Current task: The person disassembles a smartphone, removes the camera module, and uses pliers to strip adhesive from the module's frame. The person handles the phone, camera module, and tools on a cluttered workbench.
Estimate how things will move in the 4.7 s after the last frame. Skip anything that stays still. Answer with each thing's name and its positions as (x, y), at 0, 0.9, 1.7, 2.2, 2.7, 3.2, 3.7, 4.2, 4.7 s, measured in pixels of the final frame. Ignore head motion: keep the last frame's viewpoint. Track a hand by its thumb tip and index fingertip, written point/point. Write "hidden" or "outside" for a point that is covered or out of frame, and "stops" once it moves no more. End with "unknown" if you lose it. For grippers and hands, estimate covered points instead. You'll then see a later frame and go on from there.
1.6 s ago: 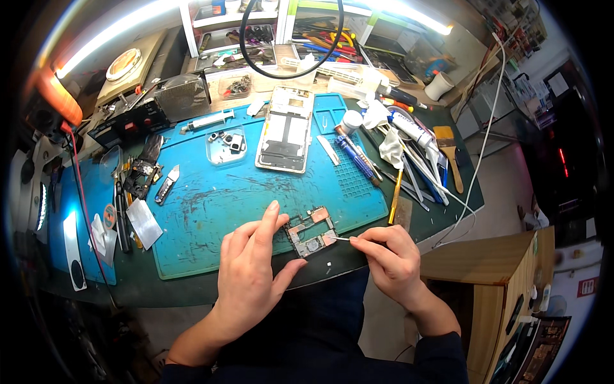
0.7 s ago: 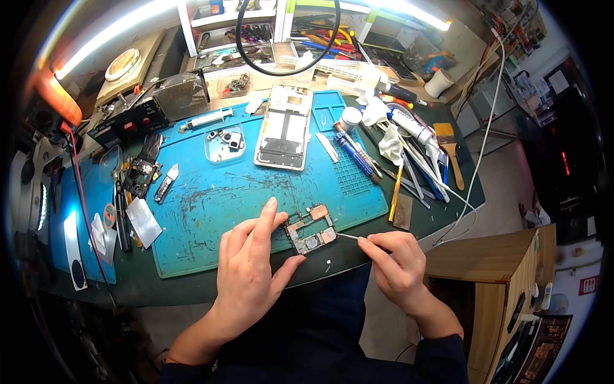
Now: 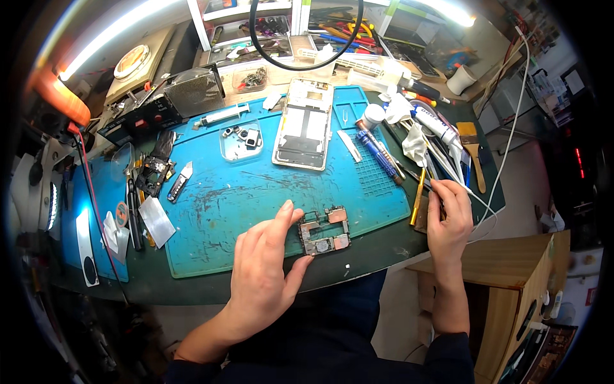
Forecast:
phone circuit board: (323, 231) (306, 233) (248, 235) (248, 235) (248, 235) (248, 235) (252, 235) (249, 268) (242, 297)
black-handled cutting pliers: hidden hidden (37, 281) (61, 191) (53, 261) outside (371, 291) (313, 346) (322, 383)
left hand: (301, 259)/(291, 201) (295, 266)/(275, 203) (261, 276)/(216, 235) (76, 186)/(76, 191) (66, 270)/(60, 264) (289, 344)/(285, 336) (242, 258)/(242, 186) (243, 280)/(224, 232) (255, 324)/(189, 235)
right hand: (434, 195)/(435, 182) (433, 203)/(435, 191) (393, 213)/(384, 203) (415, 196)/(418, 175) (382, 247)/(381, 233) (315, 326)/(299, 295) (343, 235)/(365, 217) (287, 281)/(280, 265) (272, 309)/(267, 293)

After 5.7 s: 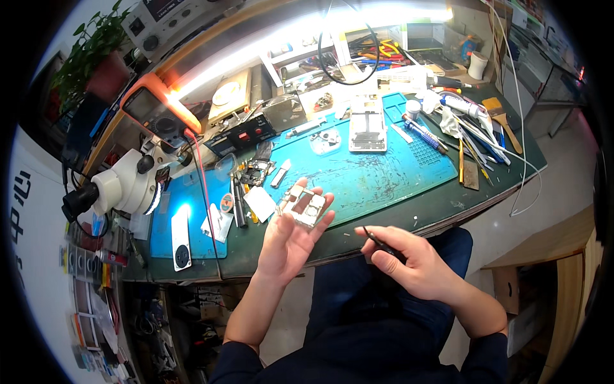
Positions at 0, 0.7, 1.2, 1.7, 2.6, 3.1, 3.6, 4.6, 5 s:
phone circuit board: (301, 206) (307, 222) stops
black-handled cutting pliers: (386, 248) (352, 219) (353, 219) (358, 217) (356, 217) (357, 217) (360, 216) stops
left hand: (282, 212)/(305, 185) (306, 252)/(303, 193) (307, 256)/(301, 195) (314, 257)/(301, 194) (306, 253)/(300, 193) stops
right hand: (370, 260)/(358, 231) (354, 256)/(352, 222) stops

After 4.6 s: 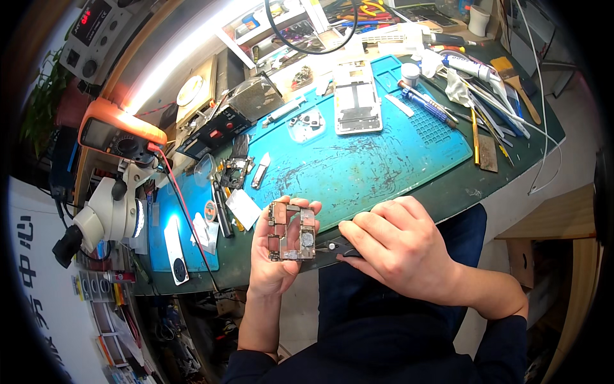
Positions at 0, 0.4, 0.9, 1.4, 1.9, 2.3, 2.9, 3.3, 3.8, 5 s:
phone circuit board: (292, 231) (293, 233) (295, 228) (291, 224) (300, 220) (305, 236) (298, 234) (290, 221) (288, 219) (288, 233)
black-handled cutting pliers: (344, 248) (345, 246) (394, 195) (458, 120) (446, 49) hidden hidden hidden hidden hidden
black-handled cutting pliers: hidden hidden hidden hidden hidden hidden (413, 13) (461, 131) (420, 158) (355, 242)
left hand: (293, 268)/(285, 193) (294, 270)/(283, 193) (297, 266)/(289, 191) (278, 256)/(291, 184) (285, 249)/(298, 183) (287, 263)/(302, 202) (281, 260)/(299, 197) (273, 245)/(290, 186) (272, 241)/(288, 183) (288, 269)/(285, 190)
right hand: (353, 256)/(351, 227) (352, 257)/(351, 227) (388, 207)/(391, 171) (450, 132)/(460, 100) (439, 56)/(441, 36) (365, 17)/(369, 11) (403, 13)/(413, 9) (451, 109)/(442, 101) (417, 182)/(424, 140) (366, 253)/(353, 216)

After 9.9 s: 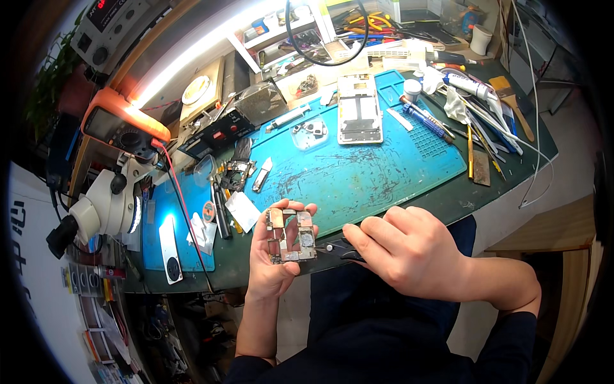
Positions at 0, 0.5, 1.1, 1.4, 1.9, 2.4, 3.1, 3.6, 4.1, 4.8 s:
phone circuit board: (292, 236) (288, 238) (290, 245) (292, 245) (283, 239) (282, 239) (295, 245) (294, 241) (283, 235) (275, 252)
black-handled cutting pliers: (343, 250) (342, 251) (343, 259) (345, 261) (332, 259) (337, 256) (347, 262) (344, 260) (365, 236) (456, 67)
left hand: (293, 268)/(283, 196) (290, 272)/(280, 198) (287, 283)/(289, 204) (285, 282)/(293, 205) (274, 269)/(284, 201) (281, 273)/(278, 199) (291, 282)/(295, 203) (290, 276)/(291, 199) (284, 268)/(272, 197) (292, 285)/(270, 217)
right hand: (369, 250)/(358, 229) (363, 255)/(354, 232) (360, 265)/(351, 239) (363, 259)/(356, 243) (363, 250)/(348, 235) (357, 255)/(347, 233) (369, 255)/(362, 242) (372, 253)/(364, 242) (369, 245)/(374, 204) (443, 73)/(452, 56)

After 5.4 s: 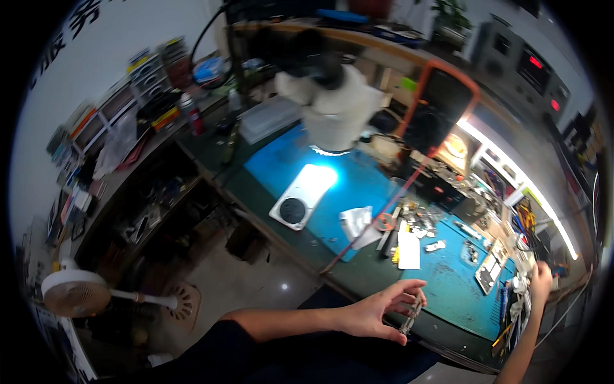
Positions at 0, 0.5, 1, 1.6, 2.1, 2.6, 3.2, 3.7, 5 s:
phone circuit board: (412, 315) (254, 267) (222, 256) (214, 229) (245, 240) (337, 309) (341, 322) (344, 316) (348, 308)
black-handled cutting pliers: hidden hidden (324, 86) (330, 76) (287, 284) (351, 350) (351, 357) (351, 355) (357, 346)
left hand: (400, 345)/(427, 281) (248, 297)/(266, 245) (209, 272)/(234, 244) (204, 235)/(226, 216) (224, 257)/(264, 219) (313, 328)/(361, 287) (313, 341)/(364, 302) (314, 333)/(366, 296) (325, 328)/(371, 284)
right hand: (539, 267)/(541, 268) (295, 208)/(299, 176) (321, 93)/(334, 94) (331, 73)/(336, 77) (284, 296)/(281, 258) (360, 356)/(372, 338) (360, 365)/(370, 351) (359, 364)/(369, 351) (365, 356)/(374, 349)

